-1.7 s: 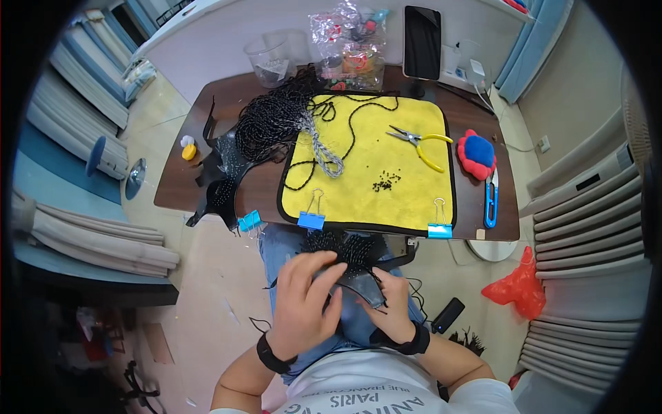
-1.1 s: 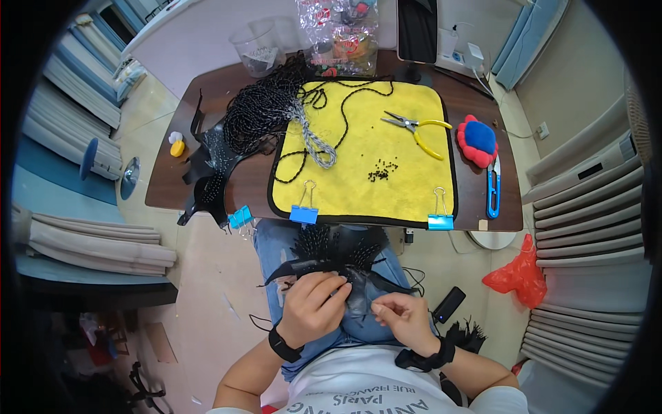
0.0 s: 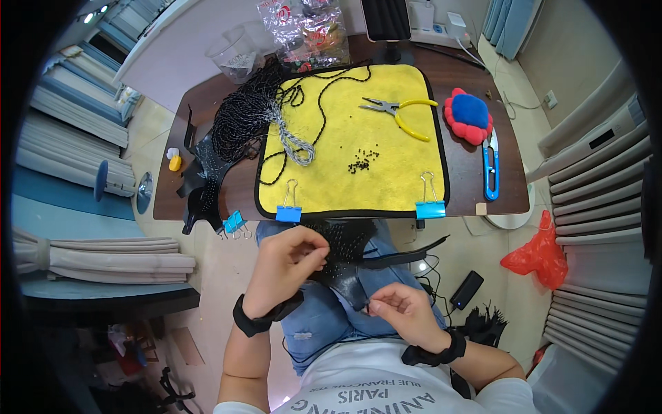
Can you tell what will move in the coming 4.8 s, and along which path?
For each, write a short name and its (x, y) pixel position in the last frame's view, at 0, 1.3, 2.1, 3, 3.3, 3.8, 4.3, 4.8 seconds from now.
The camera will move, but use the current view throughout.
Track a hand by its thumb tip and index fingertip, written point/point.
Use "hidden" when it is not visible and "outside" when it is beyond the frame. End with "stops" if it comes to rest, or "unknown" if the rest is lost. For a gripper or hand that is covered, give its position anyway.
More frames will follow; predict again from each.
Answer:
black beaded leather piece: (341, 261) (330, 258) (332, 260) (327, 266) (328, 263) (332, 260) (337, 256) (325, 244)
sewing needle: (364, 305) hidden hidden hidden hidden hidden hidden (356, 275)
left hand: (325, 257)/(325, 246) (326, 281)/(322, 275) (324, 285)/(321, 279) (301, 297)/(305, 294) (305, 291)/(309, 286) (322, 303)/(328, 300) (334, 283)/(339, 277) (322, 270)/(317, 267)
right hand: (374, 307)/(371, 299) (362, 285)/(360, 277) (345, 282)/(344, 277) (366, 287)/(361, 283) (377, 292)/(369, 286) (383, 288)/(376, 284) (385, 291)/(377, 287) (364, 290)/(364, 290)

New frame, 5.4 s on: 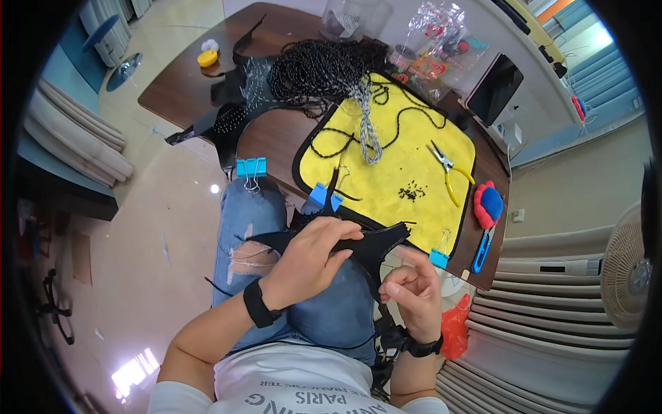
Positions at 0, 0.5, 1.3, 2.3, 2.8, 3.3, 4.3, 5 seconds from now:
left hand: (347, 253)/(358, 237) (352, 276)/(364, 261) (337, 261)/(357, 249) (336, 261)/(357, 247) (334, 260)/(355, 247) (345, 254)/(356, 241) (345, 252)/(351, 240) unknown
right hand: (392, 285)/(390, 268) (380, 286)/(380, 276) (357, 282)/(360, 275) (357, 277)/(361, 277) (357, 275)/(361, 276) stops

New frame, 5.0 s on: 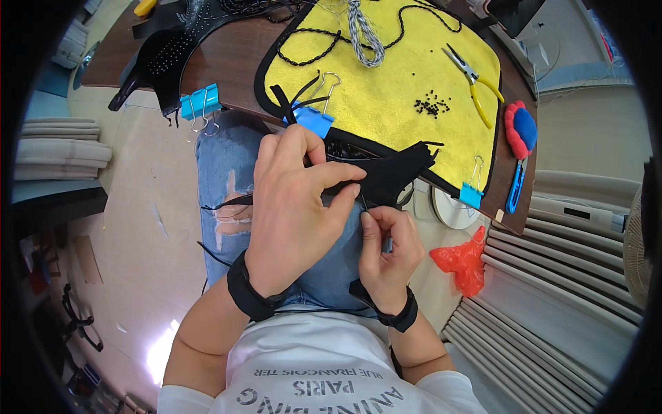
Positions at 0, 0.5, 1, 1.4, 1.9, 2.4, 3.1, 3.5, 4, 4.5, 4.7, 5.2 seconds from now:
black beaded leather piece: (356, 168) (356, 167) (336, 179) (327, 178) (327, 178) (329, 179) (329, 181) stops
sewing needle: (363, 202) (364, 196) (360, 187) (365, 186) (370, 184) (371, 189) (372, 197) (373, 194) (370, 192) (367, 196) stops
right hand: (368, 217)/(371, 219) (369, 211)/(374, 213) (372, 214)/(377, 208) (372, 189)/(376, 187) (380, 164)/(387, 166) (404, 159)/(402, 158) (389, 183)/(389, 177) (380, 189)/(383, 187) (380, 202)/(380, 198) (374, 209)/(376, 206) (370, 207)/(373, 203) (380, 219)/(380, 217)

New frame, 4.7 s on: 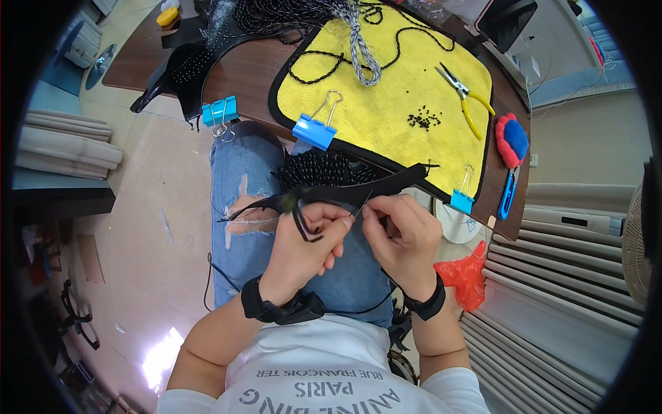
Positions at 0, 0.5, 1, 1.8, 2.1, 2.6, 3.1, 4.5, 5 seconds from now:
black beaded leather piece: (330, 190) (330, 192) (335, 191) (345, 187) (332, 191) (330, 187) (324, 191) (330, 188) (333, 190)
blue thread snips: (508, 194) (508, 194) (508, 194) (514, 184) (522, 187) (383, 259) (375, 234) (360, 241) (359, 236)
left hand: (348, 221)/(350, 223) (347, 224)/(346, 224) (340, 220)/(340, 222) (343, 218)/(343, 216) (348, 222)/(349, 220) (349, 220)/(346, 222) (345, 220)/(344, 216) (333, 219)/(335, 218) (338, 220)/(341, 218)
right hand: (369, 212)/(371, 207) (378, 223)/(378, 222) (500, 184)/(504, 178) (510, 184)/(514, 182) (532, 206)/(530, 190) (383, 270)/(392, 239) (381, 255)/(390, 226) (369, 259)/(377, 235) (367, 257)/(379, 240)

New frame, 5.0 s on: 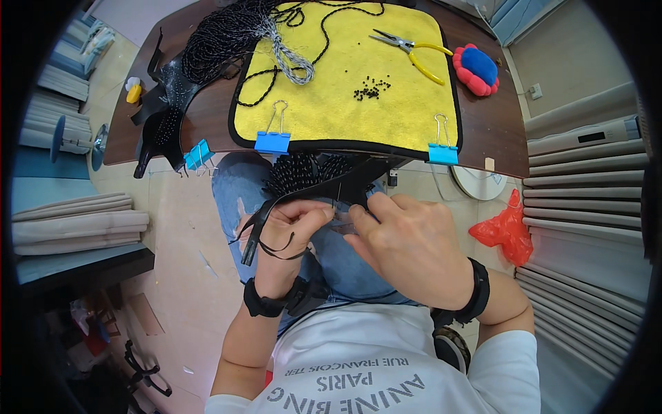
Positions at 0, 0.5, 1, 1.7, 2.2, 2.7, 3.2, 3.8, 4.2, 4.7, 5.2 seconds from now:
black beaded leather piece: (313, 186) (317, 189) (320, 190) (318, 188) (316, 189) (315, 186) (314, 183) (326, 180) (329, 174) stops
blue thread snips: (352, 221) (515, 140) (491, 133) stops
sewing needle: (338, 193) (342, 199) (350, 197) hidden hidden (430, 105) stops
left hand: (325, 212)/(331, 209) (330, 212)/(332, 208) (334, 212)/(338, 206) (330, 216)/(330, 208) (325, 217)/(321, 207) (322, 222)/(319, 213) (332, 225)/(334, 217) (317, 192)/(311, 175) (326, 185)/(314, 177) unknown
right hand: (362, 238)/(369, 219) (492, 149)/(502, 132) (370, 227)/(370, 216) (424, 217)/(423, 211) (399, 176)/(397, 141) (364, 173)/(369, 167) (358, 169)/(361, 162) (356, 200)/(354, 192) (352, 198)/(351, 201) (350, 196)/(353, 205) (357, 199)/(358, 206)

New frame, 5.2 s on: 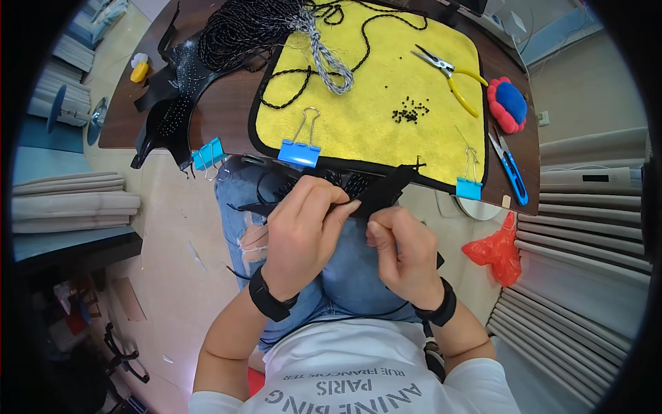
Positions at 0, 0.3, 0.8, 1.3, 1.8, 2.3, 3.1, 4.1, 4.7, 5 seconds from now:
black beaded leather piece: (355, 196) (353, 199) (349, 207) (338, 206) (345, 206) (341, 210) (341, 202) (340, 201) (333, 210) (334, 213)
blue thread snips: (510, 170) (510, 170) (510, 170) (510, 170) (510, 170) (509, 164) (502, 151) (442, 273) (380, 242) (383, 248)
left hand: (349, 204)/(340, 200) (347, 207)/(340, 194) (329, 228)/(328, 216) (362, 235)/(357, 231) (359, 247)/(356, 242) (339, 242)/(335, 238) (330, 215)/(326, 212) (331, 224)/(343, 220) (334, 249)/(342, 240) (336, 259)/(346, 250)
right hand: (378, 223)/(378, 230) (392, 257)/(392, 262) (429, 251)/(427, 256) (427, 252)/(428, 251) (372, 221)/(377, 211) (514, 173)/(516, 164) (511, 163)/(512, 149) (429, 288)/(426, 259) (373, 249)/(377, 246) (371, 261)/(380, 248)

